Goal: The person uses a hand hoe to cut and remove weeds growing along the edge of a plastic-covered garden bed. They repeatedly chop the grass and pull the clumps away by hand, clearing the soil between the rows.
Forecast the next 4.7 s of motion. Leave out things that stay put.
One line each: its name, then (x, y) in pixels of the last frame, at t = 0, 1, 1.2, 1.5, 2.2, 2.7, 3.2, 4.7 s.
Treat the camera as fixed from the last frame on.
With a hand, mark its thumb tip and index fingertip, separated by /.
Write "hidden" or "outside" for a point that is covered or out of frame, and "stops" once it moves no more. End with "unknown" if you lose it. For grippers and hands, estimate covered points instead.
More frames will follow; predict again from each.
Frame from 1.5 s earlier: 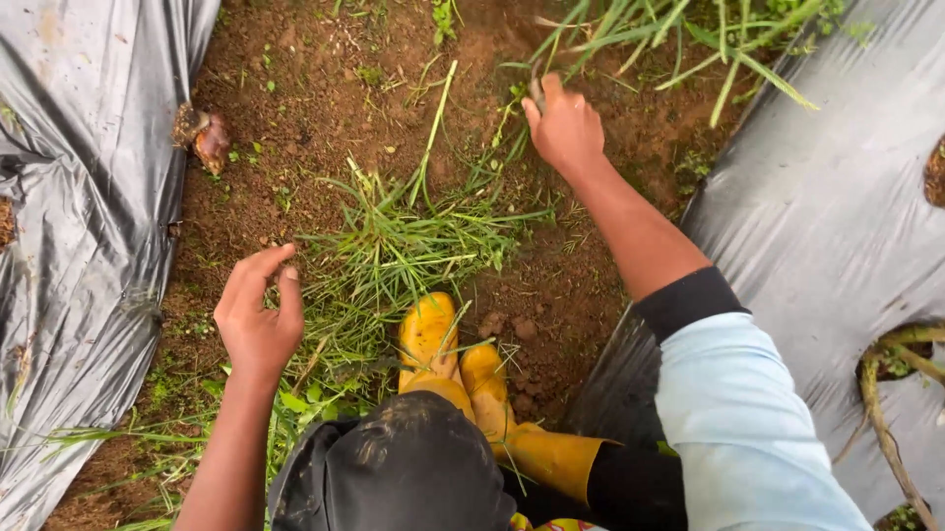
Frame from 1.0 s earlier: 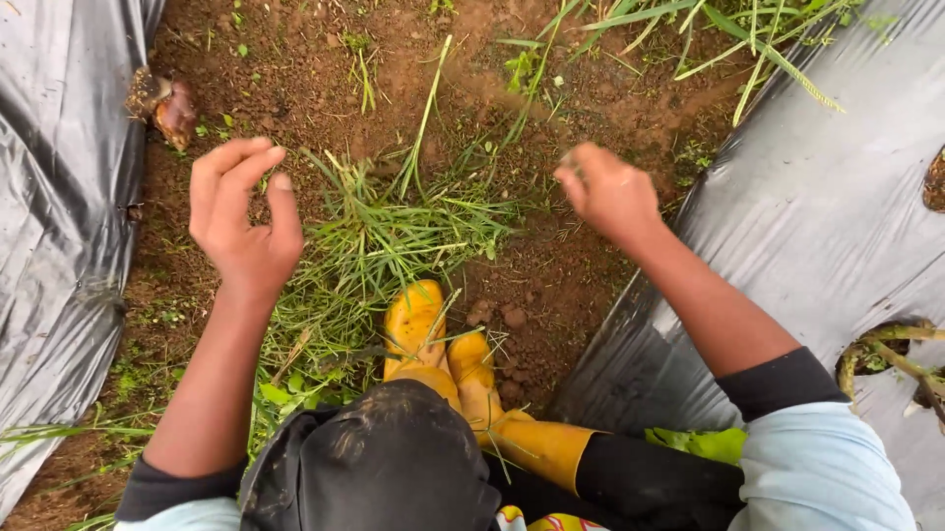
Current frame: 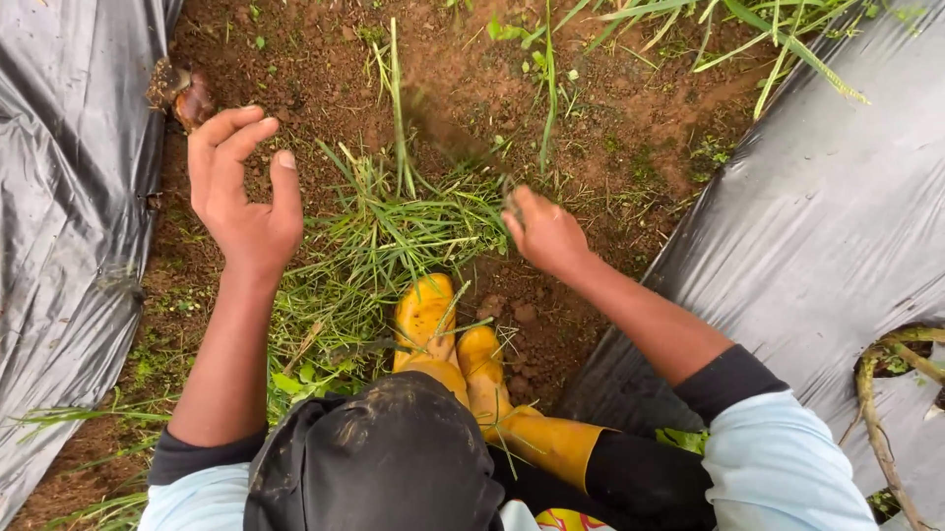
cleaver-like hand hoe with wooden handle: (484, 162) (571, 122) (544, 131) (582, 123) (576, 132) (529, 117) (492, 82) (477, 27)
left hand: (275, 145)/(273, 123) (298, 160)/(304, 141) (299, 152)/(306, 133) (305, 154)/(313, 138) (297, 147)/(317, 139) (326, 139)/(334, 116) (337, 123)/(346, 96) (334, 119)/(344, 97)
right hand: (508, 214)/(517, 205) (564, 145)/(545, 170) (549, 161)/(532, 185) (573, 145)/(547, 162) (557, 151)/(534, 169) (529, 144)/(509, 169) (502, 103)/(485, 133) (474, 59)/(468, 92)

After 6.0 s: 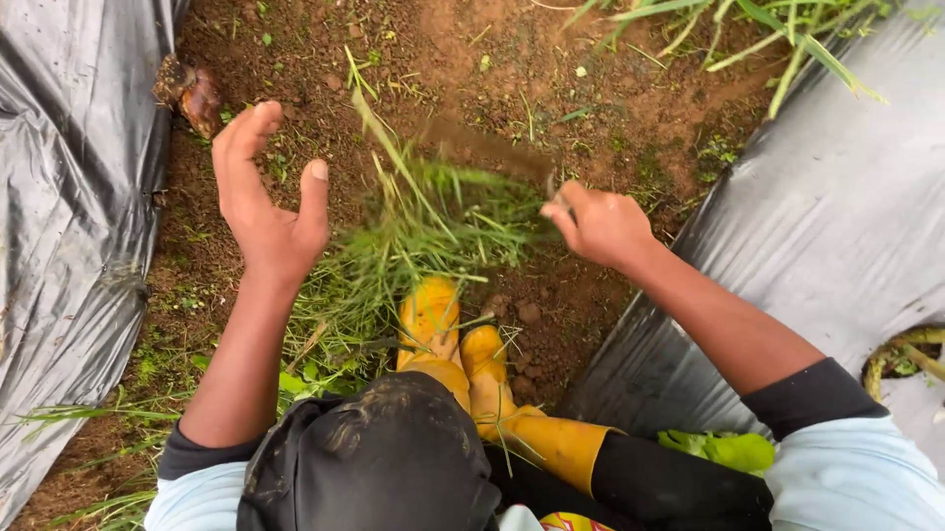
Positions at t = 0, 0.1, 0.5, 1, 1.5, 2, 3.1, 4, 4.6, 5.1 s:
cleaver-like hand hoe with wooden handle: (524, 167) (568, 156) (572, 220) (624, 219) (616, 206) (544, 263) (652, 194) (612, 190) (577, 120) (589, 64)
pile of cut grass: (416, 229) (416, 229) (416, 229) (437, 215) (364, 250) (230, 394) (214, 488) stops
small clump of grass scraps: hidden hidden hidden hidden (538, 243) (538, 243) (522, 202) (482, 220) hidden hidden
left hand: (313, 156)/(279, 108) (369, 184)/(354, 142) (492, 272)/(488, 212) (468, 257)/(497, 183) (387, 255)/(398, 225) (291, 391)/(292, 367) (504, 233)/(515, 218) (480, 229)/(479, 204) (579, 153)/(552, 165) (554, 100)/(536, 85)
right hand: (545, 212)/(566, 210) (563, 207)/(582, 209) (573, 257)/(575, 255) (609, 250)/(616, 246) (607, 239)/(607, 232) (540, 305)/(547, 288) (639, 212)/(629, 218) (595, 225)/(601, 215) (573, 216)/(580, 171) (577, 519)/(536, 486)

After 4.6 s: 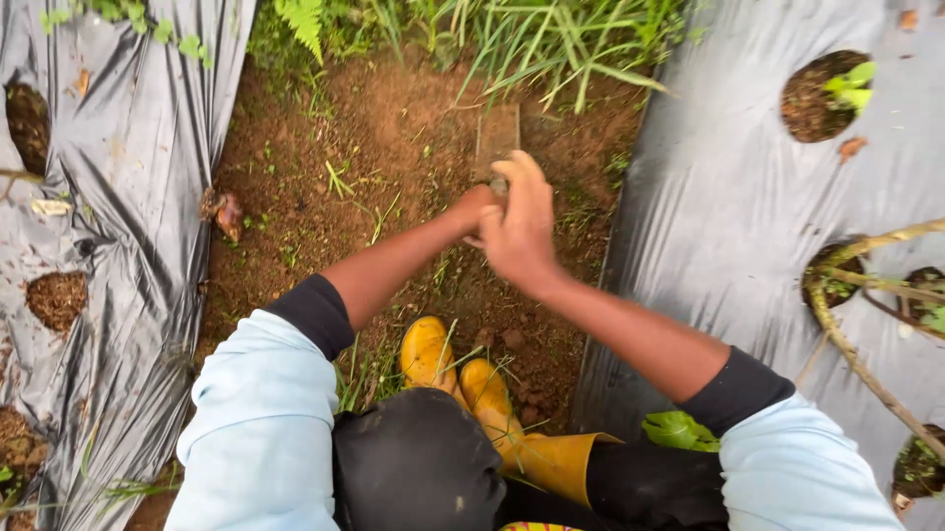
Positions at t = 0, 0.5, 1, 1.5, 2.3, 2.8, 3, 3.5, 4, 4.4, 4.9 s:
cleaver-like hand hoe with wooden handle: (496, 156) (502, 123) (490, 139) (475, 133) (483, 137) (485, 134) (486, 132) (486, 128) (488, 128) (505, 152) (566, 149)
left hand: (519, 188)/(508, 207) (485, 153)/(469, 148) (463, 155)/(451, 161) (456, 163)/(441, 169) (468, 163)/(455, 168) (474, 167)/(456, 169) (469, 163)/(452, 166) (474, 165)/(457, 168) (484, 169)/(459, 163) (507, 171)/(494, 200) (458, 192)/(457, 189)
right hand: (492, 208)/(487, 176) (462, 337)/(427, 317) (450, 238)/(416, 233) (432, 220)/(409, 217) (440, 236)/(407, 228) (435, 253)/(400, 250) (435, 230)/(411, 221) (435, 242)/(404, 231) (443, 201)/(429, 198) (503, 153)/(482, 187) (569, 191)/(582, 179)

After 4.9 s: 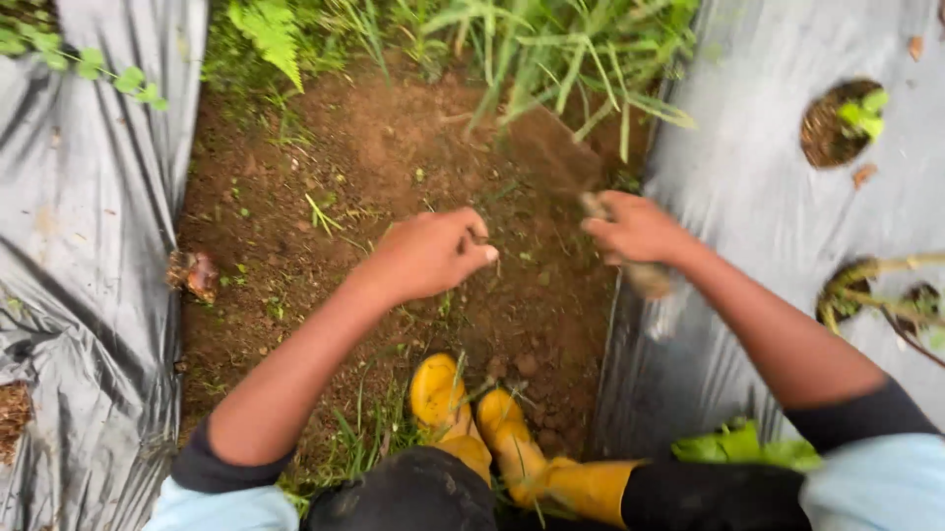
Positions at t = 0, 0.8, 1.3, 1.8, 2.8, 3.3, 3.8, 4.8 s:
cleaver-like hand hoe with wooden handle: (579, 184) (664, 214) (655, 229) (655, 235) (401, 182) (425, 175) (418, 176) (415, 171)
round-leafed weed clump: (59, 47) (59, 47) (59, 47) (59, 47) (59, 47) outside (52, 0) (29, 9)
left hand: (489, 258)/(480, 247) (141, 220)/(74, 160) (181, 206)/(110, 151) (45, 89)/(1, 72) (17, 36)/(14, 42) outside (68, 34)/outside outside
right hand: (586, 231)/(594, 213) (674, 239)/(680, 232) (652, 261)/(661, 237) (649, 252)/(656, 236) (406, 204)/(397, 206) (432, 191)/(423, 193) (422, 193)/(411, 196) (417, 188)/(408, 192)

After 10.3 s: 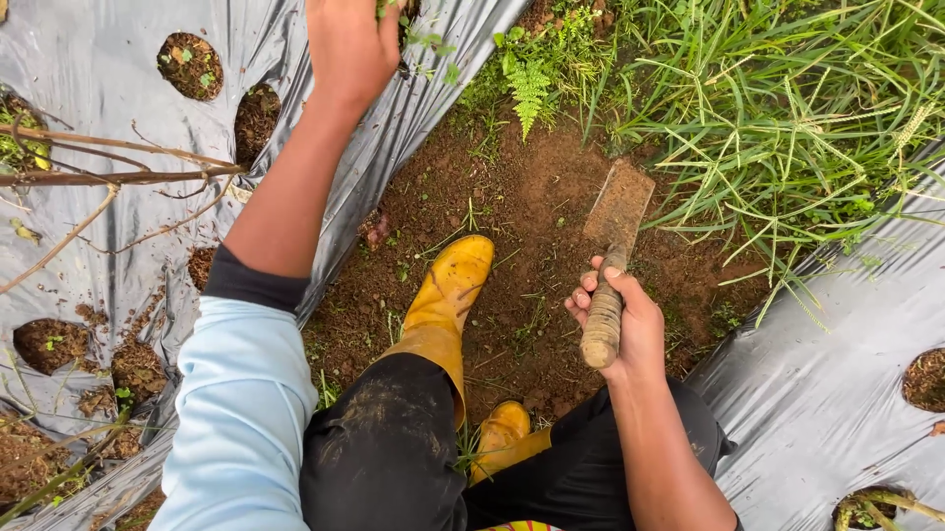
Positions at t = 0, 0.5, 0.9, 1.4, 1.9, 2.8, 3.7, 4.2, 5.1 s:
cleaver-like hand hoe with wooden handle: (614, 254) (623, 243) (608, 244) (612, 241) (591, 231) (499, 183) (480, 116) (486, 107) (493, 114)
right hand: (608, 272)/(596, 263) (617, 257)/(604, 249) (601, 257)/(587, 250) (591, 285)/(585, 257) (561, 268)/(565, 253) (477, 195)/(467, 197) (487, 130)/(463, 147) (488, 124)/(465, 144) (496, 131)/(469, 155)

